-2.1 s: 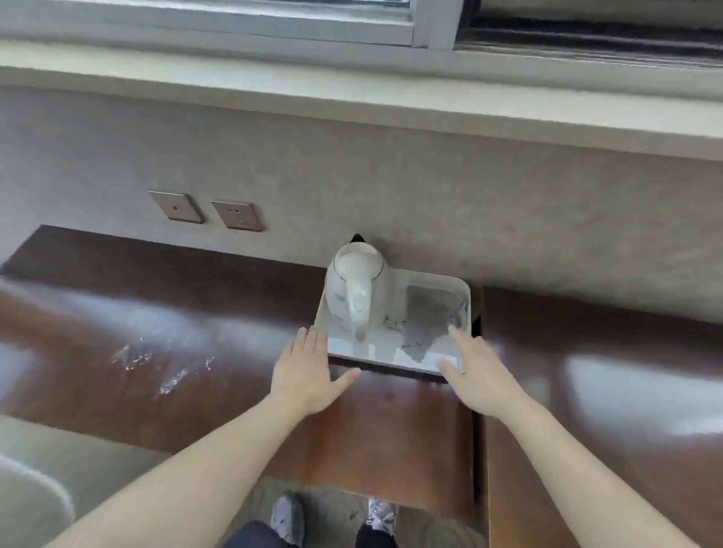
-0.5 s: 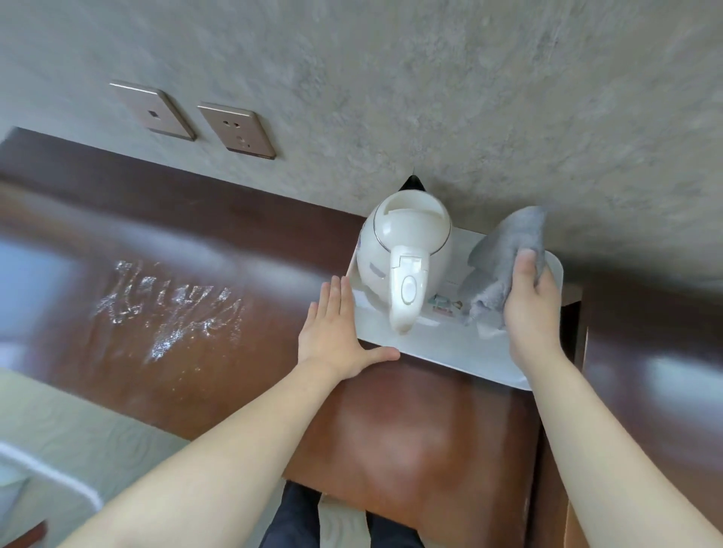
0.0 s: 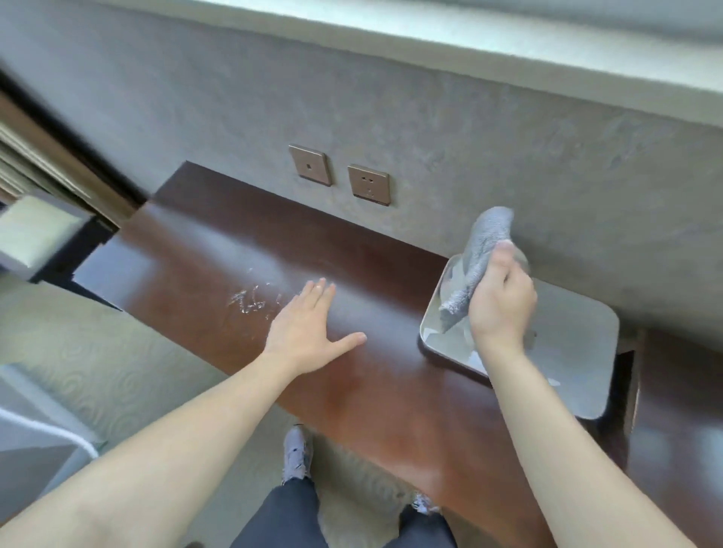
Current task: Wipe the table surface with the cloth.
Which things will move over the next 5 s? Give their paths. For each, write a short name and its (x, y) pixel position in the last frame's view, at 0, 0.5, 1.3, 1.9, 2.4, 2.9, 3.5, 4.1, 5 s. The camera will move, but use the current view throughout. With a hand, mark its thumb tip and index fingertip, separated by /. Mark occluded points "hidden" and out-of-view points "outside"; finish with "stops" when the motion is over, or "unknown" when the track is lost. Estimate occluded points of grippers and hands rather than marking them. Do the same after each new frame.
gray cleaning cloth: (479, 260) (319, 294) (337, 310) (271, 345) (303, 284) (293, 291) (333, 268) (286, 284) (307, 228)
left hand: (364, 333)/(331, 280) (235, 322)/(224, 279) (242, 321)/(230, 281) (240, 318)/(230, 280) (241, 319)/(230, 280) (239, 318)/(230, 279) (241, 320)/(230, 282) stops
right hand: (509, 245)/(483, 278) (326, 283)/(333, 293) (341, 306)/(363, 298) (262, 348)/(270, 326) (275, 283)/(304, 268) (263, 294)/(292, 276) (311, 260)/(341, 252) (261, 293)/(283, 272) (286, 233)/(297, 214)

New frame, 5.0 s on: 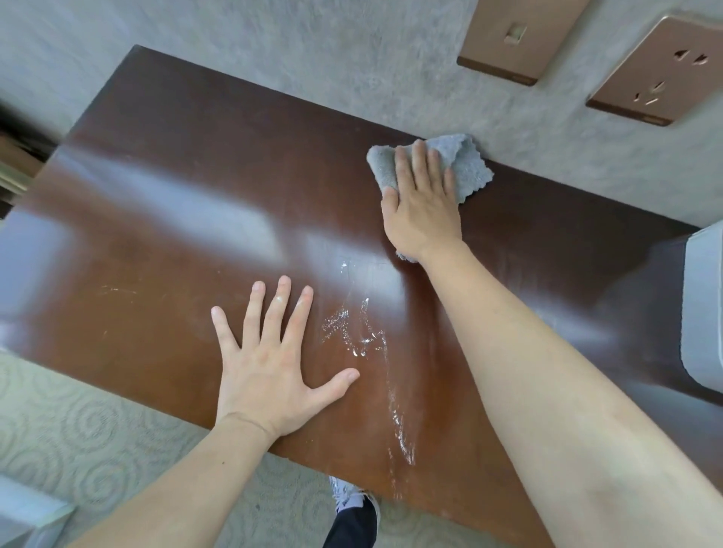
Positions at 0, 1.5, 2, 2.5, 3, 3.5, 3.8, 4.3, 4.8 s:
gray cleaning cloth: (427, 175) (398, 153) (430, 292) (426, 410) (418, 383) (422, 274) (423, 201) (371, 345) (408, 162)
left hand: (353, 365)/(305, 295) (348, 361)/(304, 297) (350, 364)/(303, 292) (349, 364)/(302, 289) (321, 365)/(281, 284) (300, 325)/(271, 255) (300, 328)/(271, 258) stops
right hand: (394, 187)/(406, 147) (371, 157)/(384, 126) (404, 307)/(407, 270) (385, 420)/(408, 368) (376, 390)/(407, 346) (375, 269)/(424, 244) (379, 201)/(416, 173) (323, 354)/(369, 317) (373, 171)/(391, 139)

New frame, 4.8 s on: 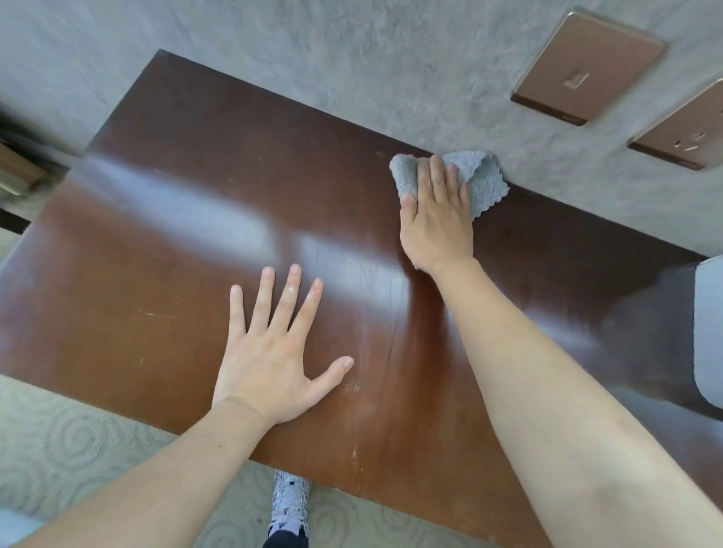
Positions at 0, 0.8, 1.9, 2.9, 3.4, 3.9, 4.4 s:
gray cleaning cloth: (446, 188) (416, 171) (407, 246) (436, 353) (434, 247) (403, 321) (429, 421)
left hand: (344, 357)/(313, 286) (344, 357)/(313, 286) (344, 358)/(314, 284) (345, 358)/(312, 284) (346, 356)/(312, 283) (324, 333)/(292, 274) (325, 333)/(294, 277)
right hand: (412, 196)/(429, 164) (375, 179)/(397, 146) (378, 276)/(385, 235) (397, 379)/(413, 336) (400, 262)/(418, 229) (359, 327)/(387, 292) (384, 437)/(416, 396)

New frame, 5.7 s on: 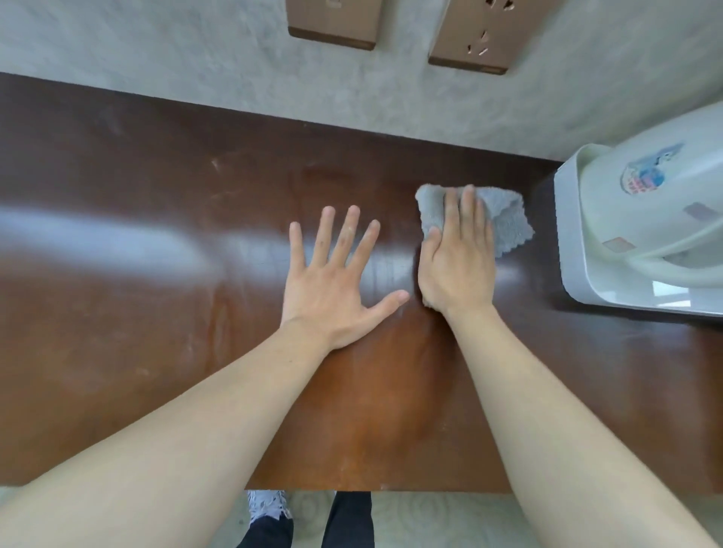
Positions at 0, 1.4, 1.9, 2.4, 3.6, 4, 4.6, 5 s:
gray cleaning cloth: (472, 220) (482, 393) (505, 182) (473, 323) (448, 386) (480, 280) (506, 368) (522, 211)
left hand: (405, 289)/(373, 220) (400, 287)/(368, 222) (397, 286)/(367, 223) (395, 285)/(367, 224) (387, 285)/(360, 223) (387, 283)/(358, 221) (392, 284)/(360, 223) (393, 284)/(361, 222)
right hand: (440, 229)/(460, 193) (440, 420)/(465, 372) (473, 187)/(498, 159) (427, 329)/(457, 294) (398, 386)/(442, 358) (438, 280)/(472, 250) (472, 393)/(488, 345) (499, 228)/(518, 194)

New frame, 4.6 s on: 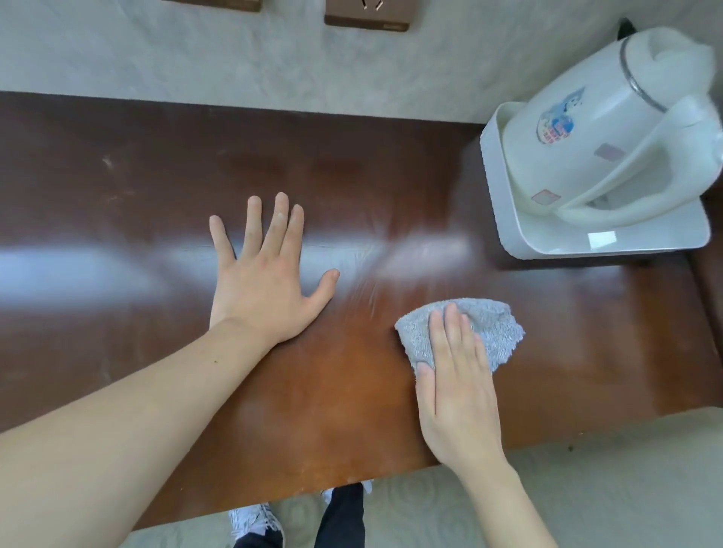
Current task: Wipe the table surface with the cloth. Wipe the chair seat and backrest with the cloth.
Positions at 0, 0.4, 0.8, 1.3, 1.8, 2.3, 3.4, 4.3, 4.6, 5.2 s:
gray cleaning cloth: (458, 333) (453, 176) (521, 373) (413, 311) (399, 265) (389, 263) hidden hidden hidden hidden
left hand: (331, 267)/(290, 208) (333, 267)/(290, 207) (331, 266)/(288, 206) (325, 271)/(292, 206) (295, 351)/(248, 281) (300, 353)/(244, 281) unknown
right hand: (428, 364)/(438, 314) (434, 196)/(448, 160) (484, 385)/(513, 347) (378, 332)/(396, 286) (365, 284)/(379, 239) (366, 304)/(362, 257) unknown

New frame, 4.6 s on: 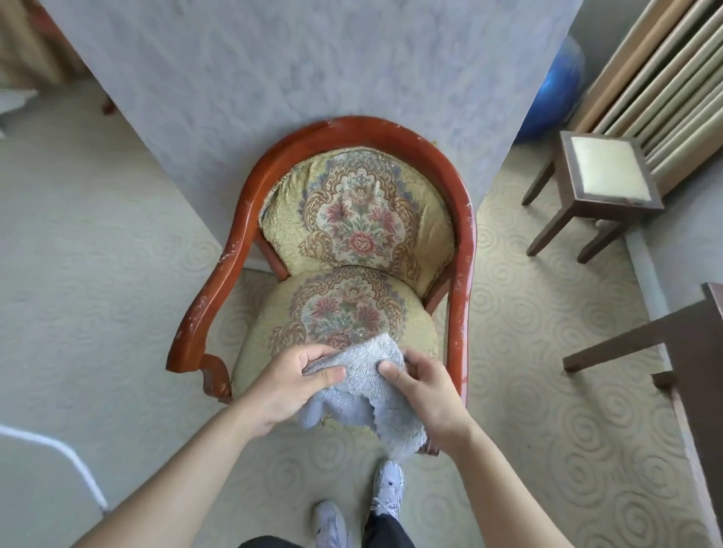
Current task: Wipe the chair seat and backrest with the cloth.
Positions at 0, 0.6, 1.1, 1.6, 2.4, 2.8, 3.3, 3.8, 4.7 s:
gray cleaning cloth: (364, 388) (306, 369) (400, 337) (370, 342) (346, 335) (375, 356) (347, 310) (336, 358) (334, 351)
left hand: (346, 371)/(345, 355) (305, 397)/(318, 372) (315, 351)/(312, 329) (326, 351)/(309, 320) (326, 354)/(308, 319) (328, 355)/(308, 319) (327, 355)/(307, 318) (324, 365)/(303, 324) (323, 367)/(304, 324)
right hand: (379, 362)/(376, 358) (306, 360)/(301, 367) (397, 330)/(395, 332) (352, 355)/(366, 338) (337, 357)/(340, 337) (385, 352)/(375, 359) (331, 316)/(336, 299) (331, 371)/(325, 369) (325, 369)/(321, 355)

